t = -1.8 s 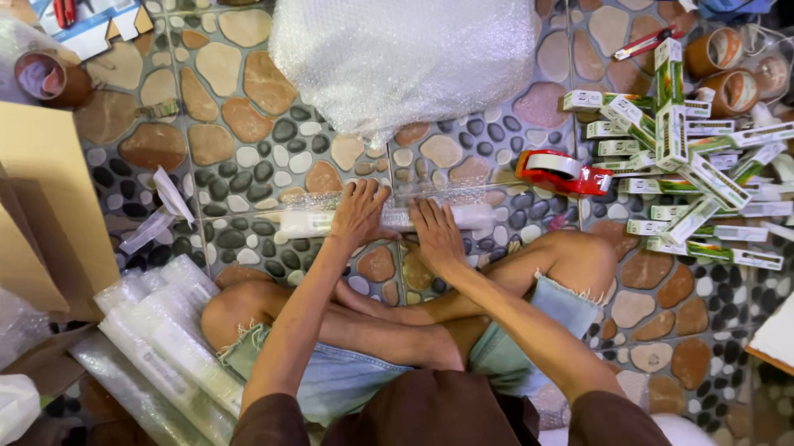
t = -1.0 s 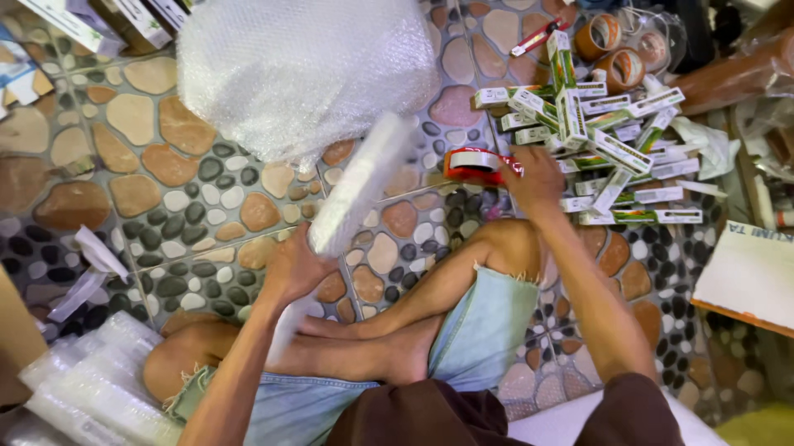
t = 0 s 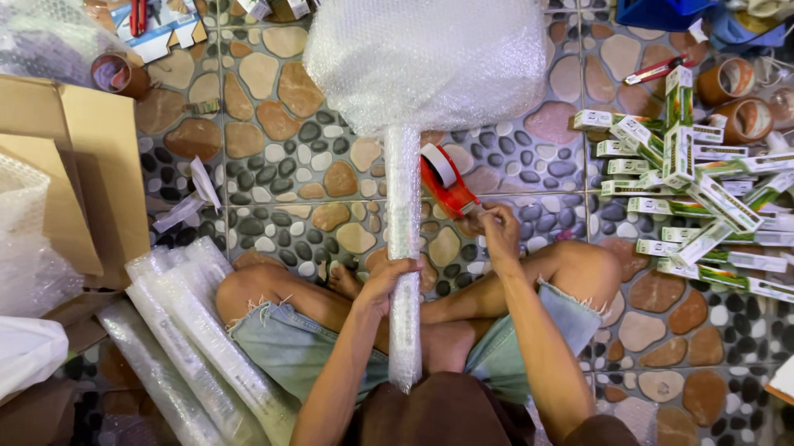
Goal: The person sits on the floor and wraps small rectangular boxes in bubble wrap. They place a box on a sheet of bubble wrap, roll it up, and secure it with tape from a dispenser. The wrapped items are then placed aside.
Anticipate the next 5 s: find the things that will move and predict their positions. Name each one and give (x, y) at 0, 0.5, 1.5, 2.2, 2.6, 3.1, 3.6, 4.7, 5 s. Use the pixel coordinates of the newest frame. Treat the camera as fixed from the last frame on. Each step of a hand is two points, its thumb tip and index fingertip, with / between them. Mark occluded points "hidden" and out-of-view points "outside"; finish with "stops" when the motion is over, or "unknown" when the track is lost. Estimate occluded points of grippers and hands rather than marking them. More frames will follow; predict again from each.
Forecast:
red tape dispenser: (448, 182) (448, 182) (448, 182) (448, 183) (565, 162) (595, 164) stops
long bubble-wrapped box: (403, 254) (419, 252) (377, 212) (199, 287) (167, 334) stops
clear bubble wrap sheet: hidden hidden hidden hidden hidden (428, 67) (415, 95) (403, 174) (407, 186)
left hand: (427, 266)/(419, 269) (442, 268)/(429, 249) (406, 221)/(391, 210) (226, 305)/(174, 312) (226, 361)/(165, 371) (305, 259)/(273, 244) (400, 162)/(383, 152) (468, 311)/(451, 305) (404, 247)/(385, 210)
right hand: (483, 210)/(482, 209) (427, 211)/(442, 220) (475, 228)/(488, 228) (450, 218)/(473, 191) (553, 191)/(575, 188) (441, 121)/(438, 120) (444, 160)/(441, 151) (478, 119)/(505, 75) (446, 220)/(471, 182)

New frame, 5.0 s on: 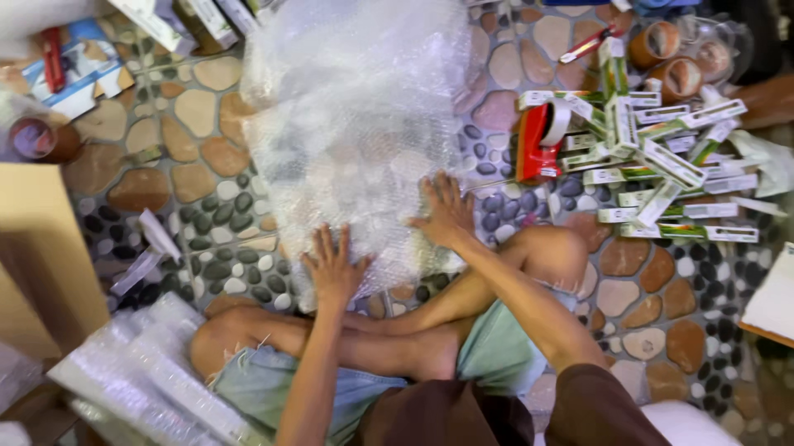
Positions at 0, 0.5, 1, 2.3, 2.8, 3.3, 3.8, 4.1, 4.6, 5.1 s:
long green and white box: (618, 97) (615, 94) (416, 191) (387, 238) (378, 242) (381, 238) (383, 253) (376, 237) (363, 181) (321, 167)
clear bubble wrap sheet: (360, 198) (367, 190) (367, 190) (356, 179) (355, 177) (358, 176) (362, 185) (360, 185) (354, 154) (317, 152)
left hand: (371, 258)/(345, 225) (376, 253)/(353, 226) (376, 286)/(381, 265) (366, 240)/(363, 238) (259, 252)/(249, 254) (388, 250)/(369, 236) (386, 251)/(366, 249) (375, 224)/(361, 223) (368, 159)/(347, 135) (343, 164)/(351, 143)
right hand: (408, 223)/(426, 181) (599, 123)/(645, 117) (467, 211)/(470, 189) (438, 223)/(444, 216) (427, 237)/(424, 226) (421, 240)/(424, 218) (426, 250)/(421, 220) (380, 253)/(391, 218) (371, 200)/(380, 167) (352, 189)/(353, 154)

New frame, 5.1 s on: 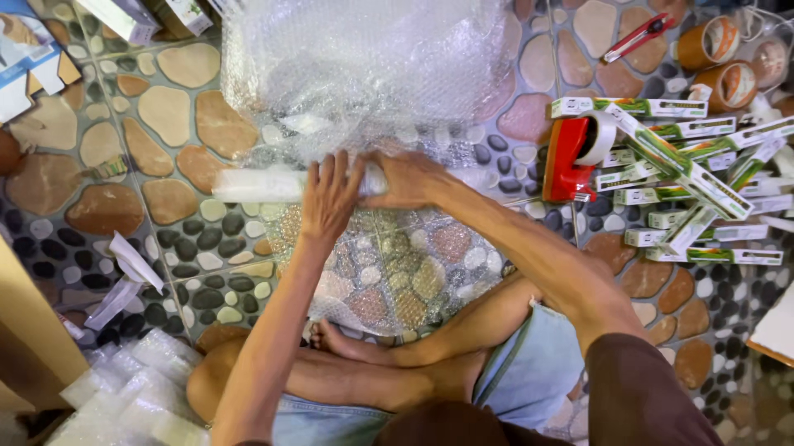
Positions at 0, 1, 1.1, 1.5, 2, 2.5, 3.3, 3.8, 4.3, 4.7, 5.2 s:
red tape dispenser: (574, 159) (516, 169) (505, 169) (507, 177) stops
long green and white box: (325, 185) (387, 284) (390, 286) (403, 304) (413, 291) (375, 268) (364, 245) (232, 336) outside outside outside
long green and white box: (679, 165) (679, 165) (679, 165) (679, 165) (679, 165) (679, 165) (679, 165) (679, 165) (610, 144) (403, 258) (394, 269)
clear bubble wrap sheet: (325, 182) (387, 284) (390, 286) (403, 304) (413, 291) (375, 268) (364, 245) (232, 336) outside outside outside
left hand: (350, 178)/(360, 157) (423, 316)/(410, 290) (424, 317)/(409, 289) (441, 332)/(412, 293) (442, 315)/(421, 273) (408, 286)/(384, 258) (406, 272)/(369, 245) (279, 353)/(242, 340) outside (379, 340)/(379, 320) (387, 316)/(384, 310)
right hand: (363, 215)/(363, 170) (515, 198)/(539, 187) (510, 194)/(529, 186) (526, 205)/(536, 204) (420, 278)/(440, 259) (530, 184)/(531, 176) (423, 343)/(437, 325) (577, 191)/(583, 172) (608, 186)/(634, 161) (424, 264)/(416, 242) (413, 273)/(408, 250)

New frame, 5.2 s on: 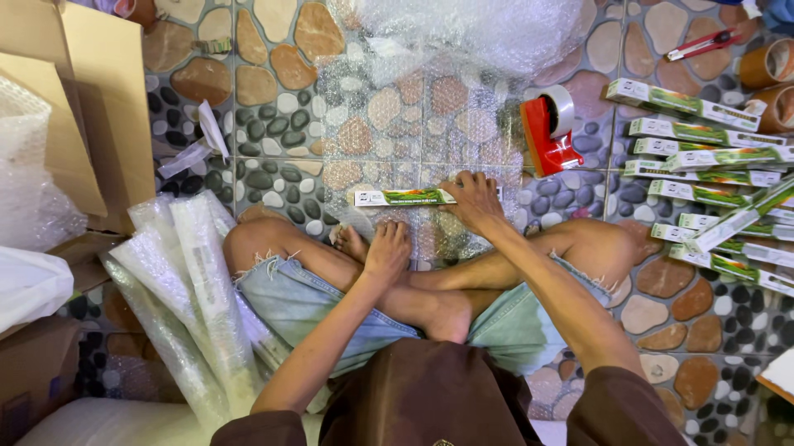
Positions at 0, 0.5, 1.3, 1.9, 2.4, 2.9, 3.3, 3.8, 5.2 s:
long green and white box: (426, 196) (439, 190) (430, 197) (434, 215) (431, 215) (416, 184) (404, 133) (401, 111) (420, 206)
clear bubble wrap sheet: (422, 159) (421, 134) (423, 135) (425, 145) (423, 147) (409, 133) (403, 110) (402, 108) (419, 206)
left hand: (406, 244)/(404, 240) (394, 191)/(394, 185) (427, 214)/(416, 186) (428, 229)/(417, 212) (435, 216)/(407, 206) (406, 170)/(398, 168) (415, 122)/(393, 101) (396, 136)/(392, 99) (438, 236)/(433, 225)
right hand: (441, 209)/(442, 187) (501, 195)/(499, 176) (464, 211)/(474, 187) (463, 226)/(478, 203) (463, 219)/(489, 199) (417, 188)/(431, 156) (413, 117)/(423, 114) (419, 119)/(416, 97) (590, 176)/(606, 175)

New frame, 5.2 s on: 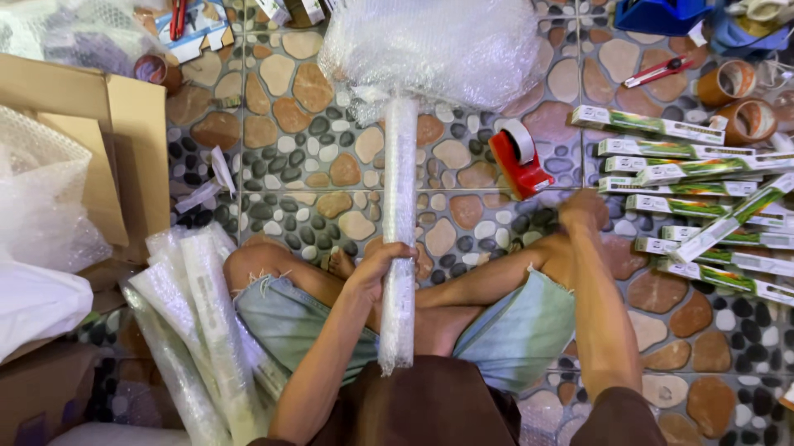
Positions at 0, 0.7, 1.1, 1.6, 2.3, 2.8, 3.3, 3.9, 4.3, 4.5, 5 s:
red tape dispenser: (520, 160) (520, 160) (520, 160) (520, 160) (524, 166) (572, 154) (575, 148) stops
long green and white box: (398, 233) (405, 250) (402, 246) (412, 241) (207, 251) (218, 334) (220, 313) stops
clear bubble wrap sheet: (398, 233) (405, 250) (402, 246) (412, 241) (207, 251) (218, 334) (220, 313) stops
clear bubble wrap sheet: hidden hidden hidden hidden hidden hidden (421, 51) (426, 93) (408, 166) (422, 168) (408, 176)
left hand: (415, 260)/(413, 251) (427, 263)/(422, 253) (418, 269)/(414, 260) (433, 268)/(422, 251) (248, 279)/(199, 286) (228, 368)/(188, 373) (232, 307)/(186, 295) (394, 167)/(399, 166) (391, 237)/(398, 226) (372, 236)/(375, 227) (348, 226)/(354, 218)
right hand: (566, 203)/(583, 202) (445, 223)/(449, 203) (547, 182)/(549, 182) (497, 198)/(500, 204) (516, 201)/(553, 167) (523, 159)/(539, 134) (373, 122)/(380, 119) (443, 183)/(447, 183) (429, 227)/(434, 225) (475, 217)/(467, 215) (480, 237)/(473, 234)

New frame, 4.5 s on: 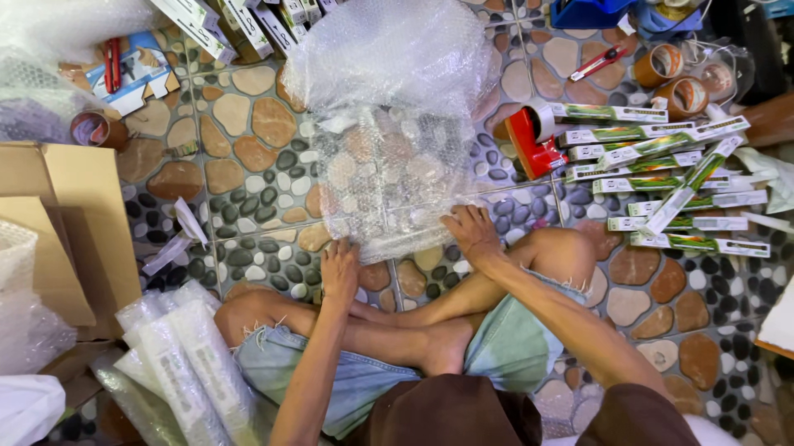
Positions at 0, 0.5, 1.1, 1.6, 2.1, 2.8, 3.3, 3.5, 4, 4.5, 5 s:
long green and white box: (693, 185) (693, 185) (693, 185) (707, 171) (520, 152) (386, 242) (391, 240) (390, 240) (386, 241) (391, 246) (398, 255)
clear bubble wrap sheet: (395, 183) (382, 194) (380, 193) (379, 192) (379, 192) (380, 189) (377, 183) (378, 180) (376, 185) (384, 187) (390, 205)
left hand: (355, 258)/(357, 248) (330, 254)/(335, 244) (321, 274)/(330, 259) (375, 281)/(382, 255) (383, 280)/(384, 261) (386, 277)/(386, 276) (373, 244)/(372, 244) (373, 241)/(373, 239) (287, 249)/(288, 243) (386, 262)/(378, 240) (401, 260)/(378, 253)
right hand: (454, 222)/(446, 222) (461, 239)/(453, 237) (417, 202)/(435, 167) (651, 195)/(694, 207) (538, 214)/(551, 193) (427, 248)/(421, 228) (464, 220)/(466, 209) (435, 243)/(427, 233) (434, 238)/(428, 232) (439, 253)/(432, 230) (443, 259)/(436, 240)

